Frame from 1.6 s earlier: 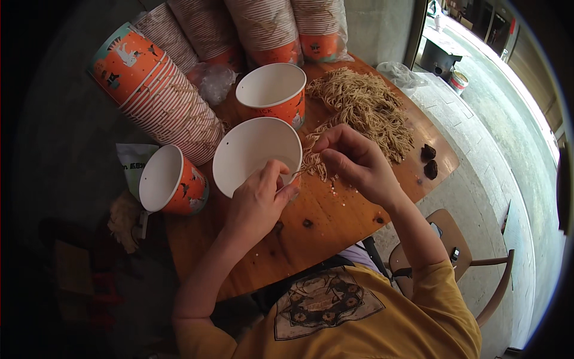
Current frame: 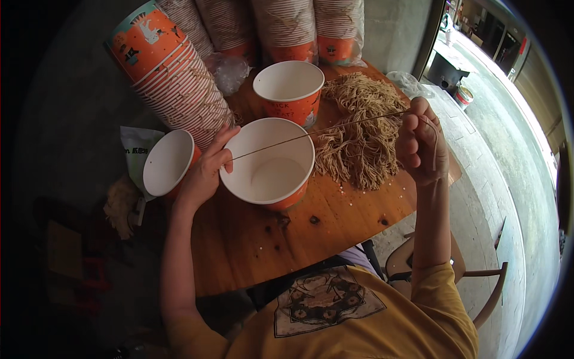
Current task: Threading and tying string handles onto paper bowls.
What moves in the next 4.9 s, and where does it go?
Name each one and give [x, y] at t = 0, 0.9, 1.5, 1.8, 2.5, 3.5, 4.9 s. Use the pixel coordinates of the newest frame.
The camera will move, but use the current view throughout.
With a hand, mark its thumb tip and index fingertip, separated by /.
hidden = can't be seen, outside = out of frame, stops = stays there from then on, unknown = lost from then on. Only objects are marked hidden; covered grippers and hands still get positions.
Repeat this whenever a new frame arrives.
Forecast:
piece of tan twine: [316, 133] [273, 154] [270, 152] [268, 154] [269, 154] [286, 163] [304, 144]
left hand: [223, 160]/[223, 166] [289, 186]/[292, 159] [269, 192]/[279, 157] [269, 195]/[280, 159] [275, 195]/[284, 160] [278, 154]/[279, 159] [305, 153]/[308, 154]
right hand: [416, 119]/[408, 107] [316, 176]/[316, 171] [305, 171]/[308, 165] [300, 172]/[303, 166] [300, 172]/[303, 166] [322, 176]/[320, 162] [315, 158]/[319, 160]

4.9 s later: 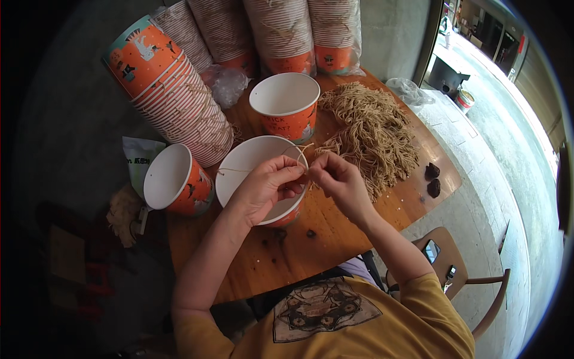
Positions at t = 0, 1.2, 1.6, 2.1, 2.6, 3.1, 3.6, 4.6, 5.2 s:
piece of tan twine: [299, 159] [295, 173] [298, 173] [290, 171] [290, 170] [287, 171] [288, 171] [297, 174] [297, 172]
left hand: [299, 168]/[302, 169] [308, 179]/[298, 157] [308, 182]/[305, 158] [306, 179]/[300, 158] [303, 176]/[300, 156] [302, 174]/[301, 171] [302, 173]/[299, 169] [302, 176]/[298, 163] [298, 175]/[294, 165]
right hand: [310, 173]/[314, 174] [319, 176]/[314, 168] [320, 183]/[328, 180] [314, 181]/[320, 171] [312, 178]/[317, 170] [312, 175]/[316, 167] [313, 176]/[317, 169] stops

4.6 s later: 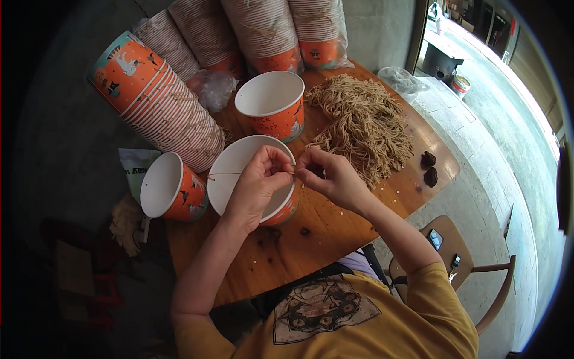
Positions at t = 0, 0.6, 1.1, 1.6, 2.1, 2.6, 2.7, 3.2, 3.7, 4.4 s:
orange paper bowl: [252, 180] [251, 181] [251, 181] [251, 181] [251, 181] [251, 181] [252, 180] [251, 181] [249, 185] [230, 203]
piece of tan twine: [285, 173] [285, 171] [285, 172] [284, 171] [284, 170] [285, 170] [285, 170] [284, 173] [276, 169] [238, 170]
left hand: [290, 175]/[285, 163] [287, 174]/[282, 164] [289, 171]/[281, 163] [288, 169]/[284, 162] [292, 171]/[290, 159] [289, 170]/[290, 165] [288, 170]/[287, 165] [286, 173]/[277, 165] [291, 186]/[282, 174] [267, 194]/[260, 193]
right hand: [300, 175]/[303, 171] [300, 173]/[304, 170] [300, 172]/[302, 165] [301, 175]/[300, 167] [300, 167]/[302, 170] [308, 165]/[307, 169] [310, 165]/[309, 170] [310, 176]/[312, 166] [310, 171]/[303, 164] [265, 158]/[260, 160]

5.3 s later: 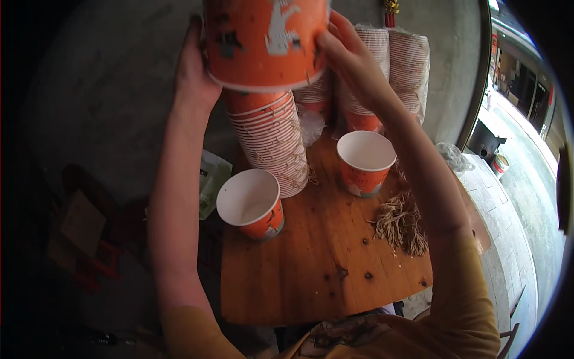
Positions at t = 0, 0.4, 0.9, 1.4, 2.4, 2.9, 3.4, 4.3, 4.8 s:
orange paper bowl: [265, 40] [244, 48] [248, 75] stops
orange paper bowl: [365, 162] [365, 162] [365, 162] [365, 162] [348, 165] [343, 168] [359, 189] [356, 209] [355, 209]
piece of tan twine: hidden hidden hidden hidden [389, 217] [384, 251] [387, 233] [375, 226] [383, 236]
left hand: [199, 31]/[224, 27] [228, 57]/[217, 51] [225, 116]/[206, 103] [329, 164]/[336, 149] [352, 173]/[352, 170] [320, 177]/[330, 171] [345, 209]/[367, 191] [361, 228]/[370, 214] [363, 229]/[372, 212]
right hand: [324, 31]/[319, 14] [270, 48]/[274, 39] [329, 121]/[325, 116] [382, 211]/[381, 207] [390, 215]/[393, 212] [332, 295]/[330, 291] [385, 225]/[385, 230] [375, 232]/[381, 228] [380, 231]/[387, 230]

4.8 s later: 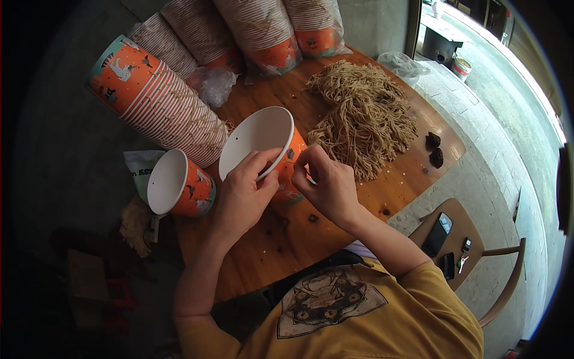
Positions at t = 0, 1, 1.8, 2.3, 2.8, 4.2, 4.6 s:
piece of tan twine: [303, 172] [305, 168] [304, 153] [307, 167] [318, 168] [351, 178] [349, 178]
left hand: [273, 173]/[279, 150] [289, 156]/[286, 156] [297, 156]/[302, 155] [290, 146]/[292, 145] [305, 177]/[313, 162] [339, 192]/[343, 182] [331, 187]/[337, 186]
right hand: [299, 168]/[304, 164] [316, 173]/[320, 165] [308, 148]/[305, 150] [323, 170]/[326, 170] [326, 169]/[328, 171] [367, 170]/[367, 171] [363, 170]/[364, 171]

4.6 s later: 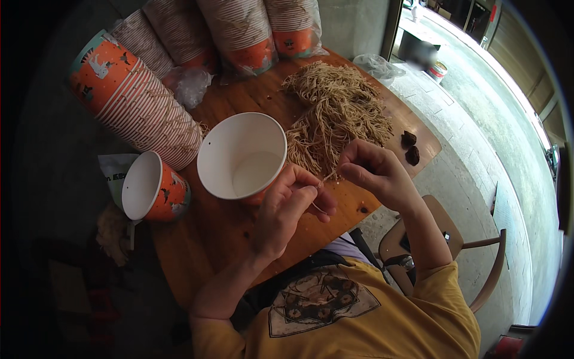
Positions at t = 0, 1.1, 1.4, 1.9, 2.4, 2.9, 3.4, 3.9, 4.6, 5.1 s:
left hand: [310, 187]/[316, 185] [320, 199]/[324, 189] [315, 194]/[319, 191] [311, 193]/[312, 191] [310, 191]/[312, 190] [300, 197]/[297, 196] [319, 203]/[314, 170] [329, 196]/[323, 174] [326, 198]/[313, 178] [316, 196]/[317, 189]
right hand: [341, 168]/[342, 169] [345, 161]/[345, 166] [344, 164]/[344, 166] [344, 166]/[344, 169] [344, 167]/[344, 170] [353, 159]/[353, 163] [344, 161]/[344, 165] [341, 158]/[339, 163] stops

